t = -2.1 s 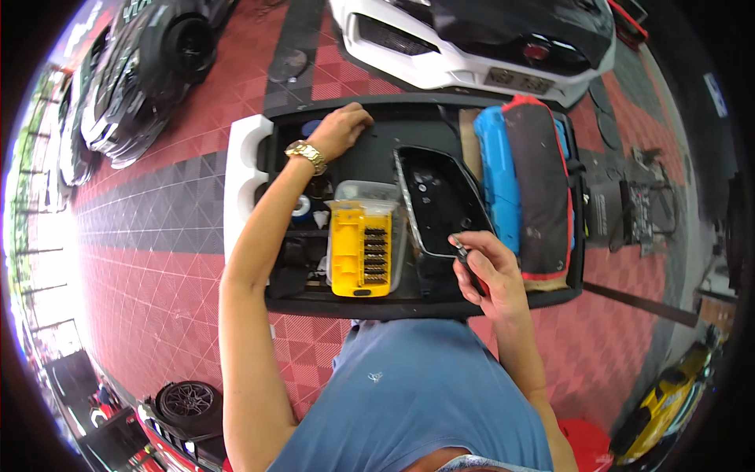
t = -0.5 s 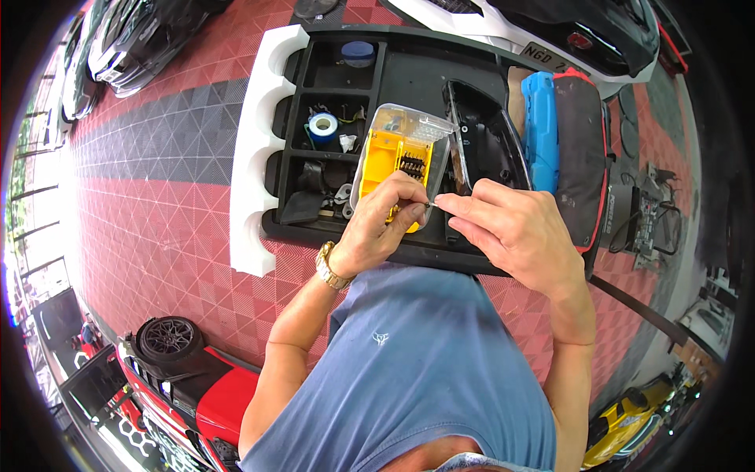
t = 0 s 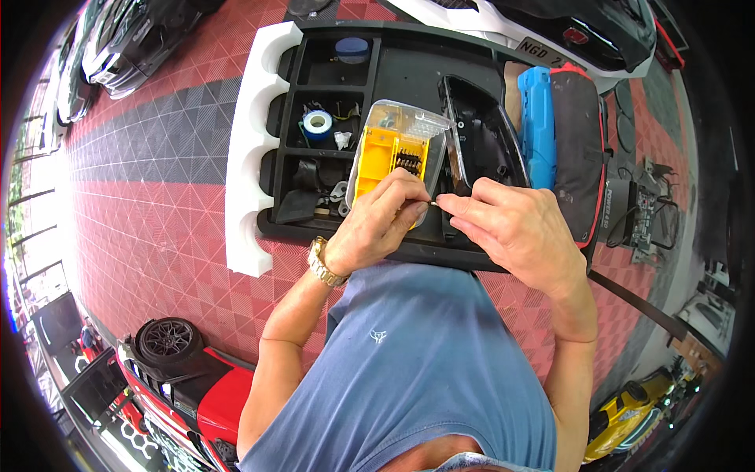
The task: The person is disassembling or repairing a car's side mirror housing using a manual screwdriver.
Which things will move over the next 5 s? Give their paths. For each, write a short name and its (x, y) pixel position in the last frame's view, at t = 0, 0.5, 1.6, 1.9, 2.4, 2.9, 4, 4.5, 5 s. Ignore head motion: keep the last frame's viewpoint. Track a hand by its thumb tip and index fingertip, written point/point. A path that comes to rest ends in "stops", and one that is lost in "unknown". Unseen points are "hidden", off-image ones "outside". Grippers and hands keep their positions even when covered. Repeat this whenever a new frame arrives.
red and black screwdriver: (441, 205) (436, 210) (563, 201) (557, 194) (530, 184) (503, 180) stops
left hand: (422, 206)/(423, 194) (419, 214)/(421, 202) (379, 51)/(376, 46) (386, 60)/(384, 56) (330, 60)/(335, 62) (456, 270)/(435, 216) (470, 256)/(428, 198) (451, 218)/(439, 197) (467, 219)/(448, 196)
right hand: (463, 224)/(448, 202) (461, 226)/(458, 212) (550, 204)/(537, 178) (548, 195)/(536, 170) (533, 192)/(527, 176) (520, 189)/(515, 180) (516, 194)/(513, 187) (518, 196)/(511, 188) (520, 201)/(517, 193)

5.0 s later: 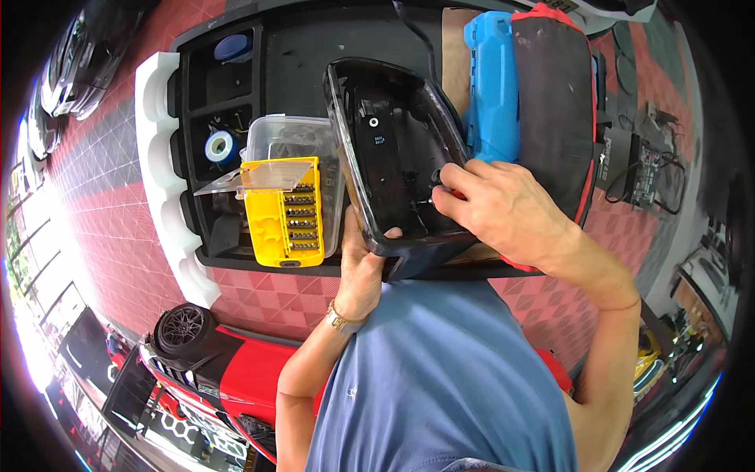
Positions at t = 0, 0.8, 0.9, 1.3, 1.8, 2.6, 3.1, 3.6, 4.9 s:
black side mirror housing: (399, 159) (441, 201) (444, 202) (452, 215) (450, 218) (439, 208) (418, 214) (420, 213) (423, 204)
red and black screwdriver: (446, 185) (470, 230) (469, 230) (466, 227) (463, 231) (460, 226) (457, 223) (449, 227) (461, 223)
left hand: (397, 231)/(378, 199) (412, 254)/(396, 201) (412, 257)/(396, 202) (407, 259)/(386, 204) (400, 264)/(369, 203) (400, 262)/(365, 200) (388, 266)/(366, 215) (386, 266)/(362, 213) (389, 257)/(365, 208)
right hand: (463, 211)/(459, 201) (486, 241)/(476, 232) (480, 241)/(472, 230) (471, 242)/(472, 220) (465, 245)/(462, 225) (458, 241)/(463, 222) (455, 236)/(463, 222) (454, 236)/(448, 219) (448, 246)/(458, 225)

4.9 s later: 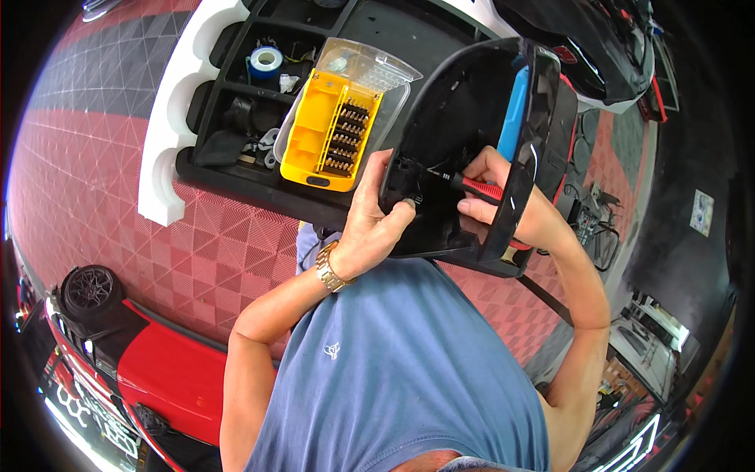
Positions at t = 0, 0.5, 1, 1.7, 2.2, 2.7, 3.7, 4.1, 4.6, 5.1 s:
black side mirror housing: (472, 151) (476, 152) (490, 151) (388, 138) (393, 141) (324, 157) (379, 267) (398, 262) (413, 155) (338, 172)
red and black screwdriver: (477, 188) (471, 185) (484, 185) (519, 207) (408, 223) (542, 185) (403, 218) (428, 189) (500, 225) (466, 129)
left hand: (409, 204)/(403, 153) (411, 203)/(407, 151) (415, 198)/(412, 146) (369, 222)/(362, 169) (359, 230)/(352, 185) (319, 230)/(309, 179) (291, 169)/(381, 171) (326, 187)/(403, 184) (387, 213)/(334, 143) (337, 225)/(309, 157)
right hand: (464, 204)/(471, 191) (465, 192)/(475, 183) (469, 195)/(478, 178) (526, 216)/(515, 195) (435, 211)/(435, 208) (498, 180)/(504, 175) (434, 204)/(425, 195) (448, 189)/(455, 177) (475, 219)/(488, 216) (449, 120)/(452, 125)

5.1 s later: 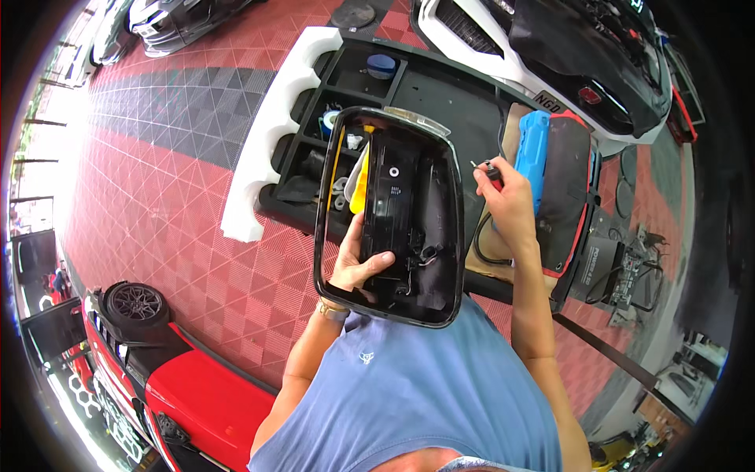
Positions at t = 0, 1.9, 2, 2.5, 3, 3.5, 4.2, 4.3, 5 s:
black side mirror housing: (392, 216) (369, 218) (372, 215) (390, 224) (405, 224) (419, 228) (429, 235) stops
red and black screwdriver: (493, 176) (471, 185) (471, 185) hidden hidden hidden hidden hidden hidden
left hand: (390, 257)/(368, 205) (347, 231)/(359, 208) (351, 234)/(357, 204) (365, 240)/(359, 196) (382, 240)/(380, 199) (393, 244)/(386, 200) (401, 250)/(393, 204) (403, 250)/(395, 203) (399, 245)/(395, 205)
right hand: (477, 170)/(481, 174) (433, 104)/(434, 99) (424, 102)/(426, 94) (426, 82)/(427, 79) (526, 118)/(522, 101) (401, 234)/(395, 225) (402, 237)/(399, 229) (405, 235)/(403, 228) (406, 233)/(407, 228)

